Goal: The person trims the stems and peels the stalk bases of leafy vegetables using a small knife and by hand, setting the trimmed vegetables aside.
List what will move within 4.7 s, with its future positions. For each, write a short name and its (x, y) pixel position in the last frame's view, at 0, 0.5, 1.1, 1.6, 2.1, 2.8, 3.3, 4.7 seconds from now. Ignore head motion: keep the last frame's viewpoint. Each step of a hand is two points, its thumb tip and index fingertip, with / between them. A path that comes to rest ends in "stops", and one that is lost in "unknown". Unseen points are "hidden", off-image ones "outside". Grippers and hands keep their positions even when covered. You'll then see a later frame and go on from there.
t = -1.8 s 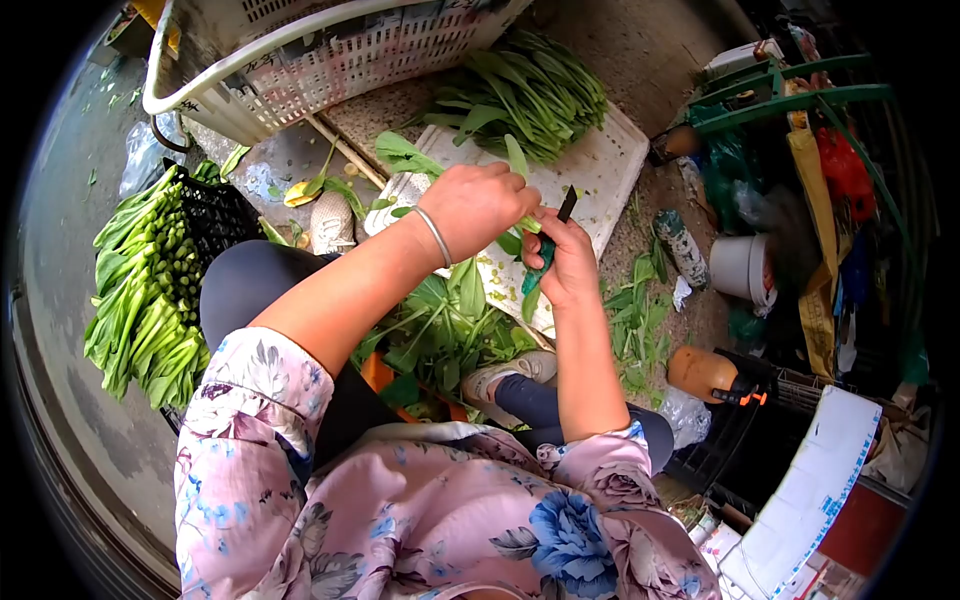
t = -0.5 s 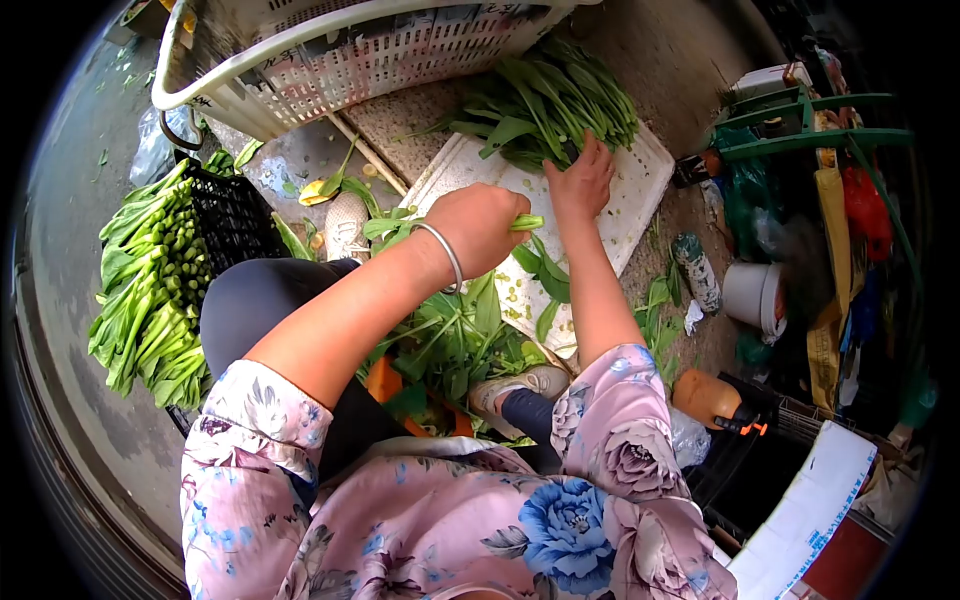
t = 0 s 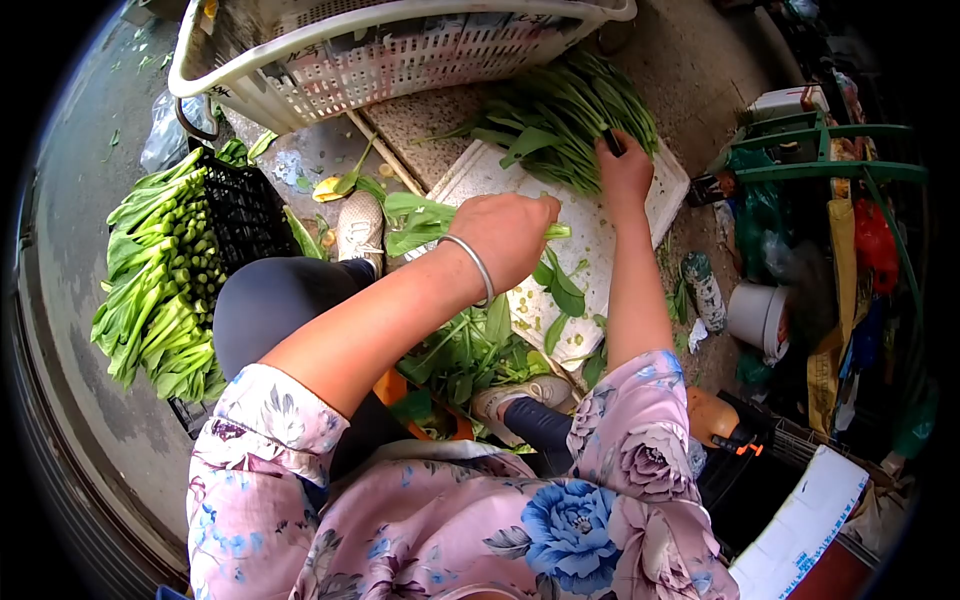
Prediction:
small knife with green handle: (612, 142) (670, 227) (661, 298) (604, 323) (597, 333) (632, 156) (653, 203) (608, 277)
bunch of leafy green stalks: (473, 225) (506, 222) (549, 285) (554, 273) (545, 286) (507, 250) (504, 228) (542, 294)
left hand: (543, 239)/(538, 225) (560, 236)/(584, 207) (610, 299)/(616, 275) (594, 285)/(588, 250) (582, 299)/(574, 271) (562, 278)/(569, 253) (555, 249)/(588, 231) (596, 316)/(599, 297)
right hand: (599, 142)/(617, 135) (643, 217)/(655, 193) (627, 285)/(636, 255) (612, 298)/(608, 261) (607, 291)/(594, 257) (615, 153)/(631, 151) (639, 170)/(634, 170) (622, 234)/(606, 219)

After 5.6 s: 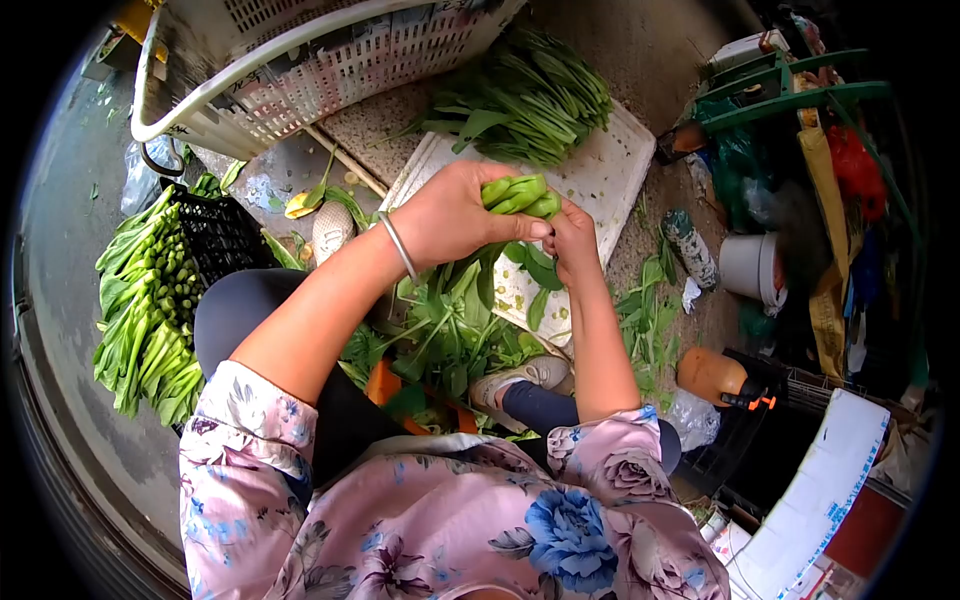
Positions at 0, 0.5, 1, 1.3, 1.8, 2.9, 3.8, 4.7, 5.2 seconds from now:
small knife with green handle: (554, 252) (556, 99) (568, 215) (585, 249) (563, 227) hidden (638, 217) (648, 298) (640, 303)
bunch of leafy green stalks: (492, 222) (466, 204) (494, 196) (495, 227) (480, 234) (476, 219) (467, 234) (551, 293) (535, 297)
left hand: (547, 230)/(539, 215) (535, 205)/(524, 181) (552, 192)/(541, 178) (550, 221)/(539, 210) (535, 231)/(525, 222) (526, 240)/(515, 215) (529, 253)/(550, 226) (577, 341)/(591, 302) (549, 337)/(569, 314)
right hand: (547, 197)/(534, 191) (548, 103)/(555, 94) (544, 191)/(547, 183) (587, 221)/(569, 190) (558, 214)/(553, 186) (553, 127)/(557, 129) (589, 214)/(601, 194) (622, 302)/(639, 244) (625, 302)/(631, 251)

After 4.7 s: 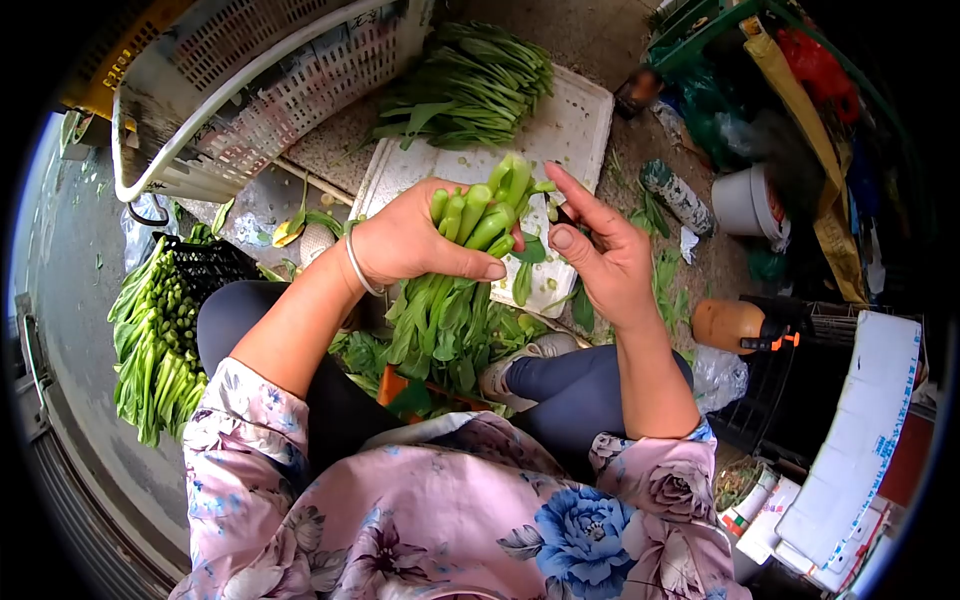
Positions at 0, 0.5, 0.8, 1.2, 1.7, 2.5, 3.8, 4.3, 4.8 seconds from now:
small knife with green handle: (578, 225) (573, 233) (556, 243) (551, 244) (576, 242) (660, 214) (573, 238) (569, 239) (578, 229)
bunch of leafy green stalks: (465, 240) (461, 251) (463, 263) (463, 268) (464, 264) (354, 187) (463, 264) (464, 258) (463, 272)
leafy green stalk: hidden hidden hidden hidden hidden (524, 211) (462, 311) (463, 305) (463, 297)
left hand: (501, 282)/(513, 242) (484, 289)/(501, 261) (476, 296)/(499, 274) (468, 305)/(492, 279) (475, 302)/(492, 277) (399, 164)/(389, 141) (529, 234)/(526, 231) (524, 225)/(525, 221) (529, 255)/(534, 235)
right hand: (547, 234)/(554, 173) (553, 234)/(550, 183) (530, 258)/(518, 204) (536, 253)/(517, 213) (559, 209)/(548, 181) (649, 175)/(636, 159) (542, 203)/(538, 194) (539, 204)/(534, 186) (539, 224)/(533, 193)

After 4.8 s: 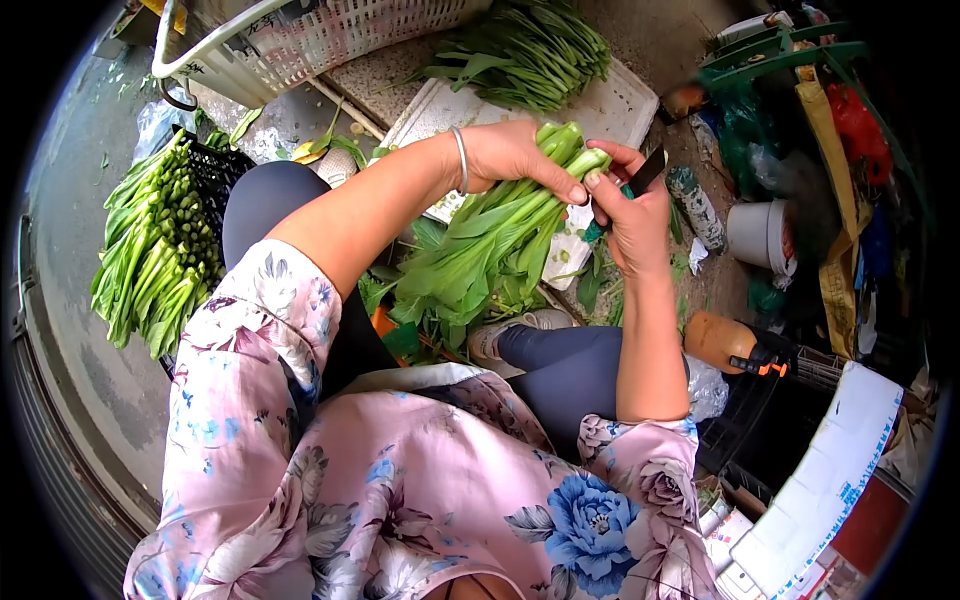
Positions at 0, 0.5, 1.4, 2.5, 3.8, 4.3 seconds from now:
small knife with green handle: (630, 189) (678, 188) (669, 173) (763, 209) (648, 169) (657, 170)
bunch of leafy green stalks: (510, 202) (542, 191) (551, 232) (586, 129) (123, 227) (147, 209)
left hand: (582, 199)/(585, 185) (567, 215)/(581, 181) (632, 212)/(618, 121) (617, 157)/(630, 108) (138, 212)/(129, 198) (144, 213)/(133, 191)
right hand: (596, 174)/(593, 147) (695, 143)/(673, 131) (625, 146)/(628, 159) (744, 173)/(724, 157) (612, 155)/(610, 158) (620, 153)/(617, 157)

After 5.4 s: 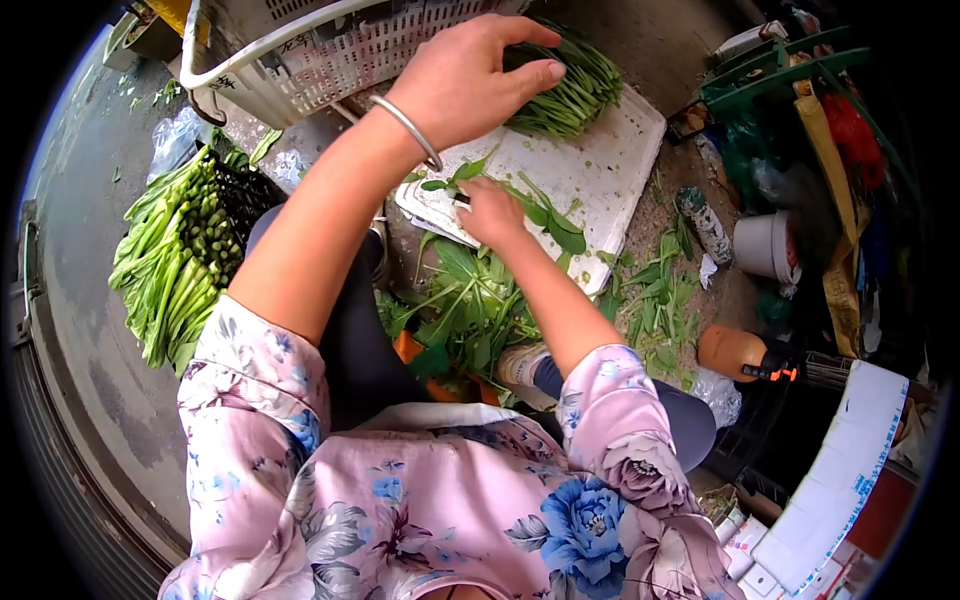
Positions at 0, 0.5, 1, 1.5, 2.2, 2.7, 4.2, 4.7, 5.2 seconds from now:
small knife with green handle: (462, 198) (554, 233) (536, 220) (632, 279) hidden hidden hidden hidden hidden
large pile of leafy greens: (567, 87) (567, 87) (567, 87) (567, 87) (567, 87) (567, 87) (542, 82) (537, 98) (571, 133)
loose leaf scraps: (549, 219) (545, 218) (544, 250) (629, 302) hidden hidden hidden hidden hidden
left hand: (555, 70)/(543, 38) (529, 51)/(521, 31) (542, 129)/(533, 105) (524, 145)/(527, 109) (546, 199)/(563, 160) (560, 163)/(567, 136) (533, 94)/(520, 127) (544, 100)/(499, 114) (585, 153)/(539, 160)
right hand: (461, 208)/(462, 181) (557, 240)/(555, 207) (534, 226)/(538, 198) (630, 288)/(630, 279) (689, 148)/(685, 143) (709, 122)/(707, 119) (581, 35)/(579, 60) (574, 63)/(574, 93) (617, 98)/(605, 131)

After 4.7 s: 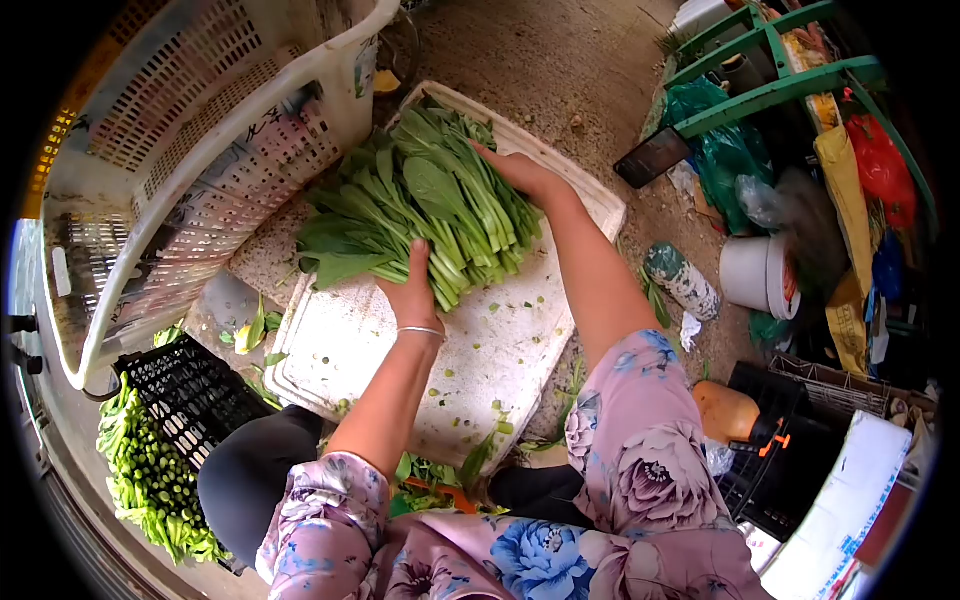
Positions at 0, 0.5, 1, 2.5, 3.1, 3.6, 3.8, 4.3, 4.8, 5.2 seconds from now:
small knife with green handle: hidden hidden hidden (656, 573) (567, 520) (575, 534) (575, 535) (559, 554) (560, 549) (561, 538)
large pile of leafy greens: (427, 210) (476, 272) (482, 299) (486, 312) stops
small bunch of leafy green stalks: hidden hidden hidden (552, 566) (500, 535) (501, 536) (484, 544) (490, 552) stops
left hand: (425, 241)/(385, 250) (491, 325)/(440, 322) (502, 356)/(471, 368) (510, 570)/(515, 555) (512, 520)/(523, 517) (530, 544)/(535, 496) (526, 535)/(528, 503) (529, 541)/(542, 522) (532, 544)/(545, 523) (533, 551)/(544, 535)
right hand: (466, 142)/(485, 169) (534, 201)/(531, 233) (554, 235)/(579, 226) (601, 578)/(622, 542) (525, 534)/(534, 511) (542, 537)/(536, 513) (594, 521)/(553, 498) (561, 550)/(548, 512) (558, 548)/(555, 515) (567, 529)/(555, 499)

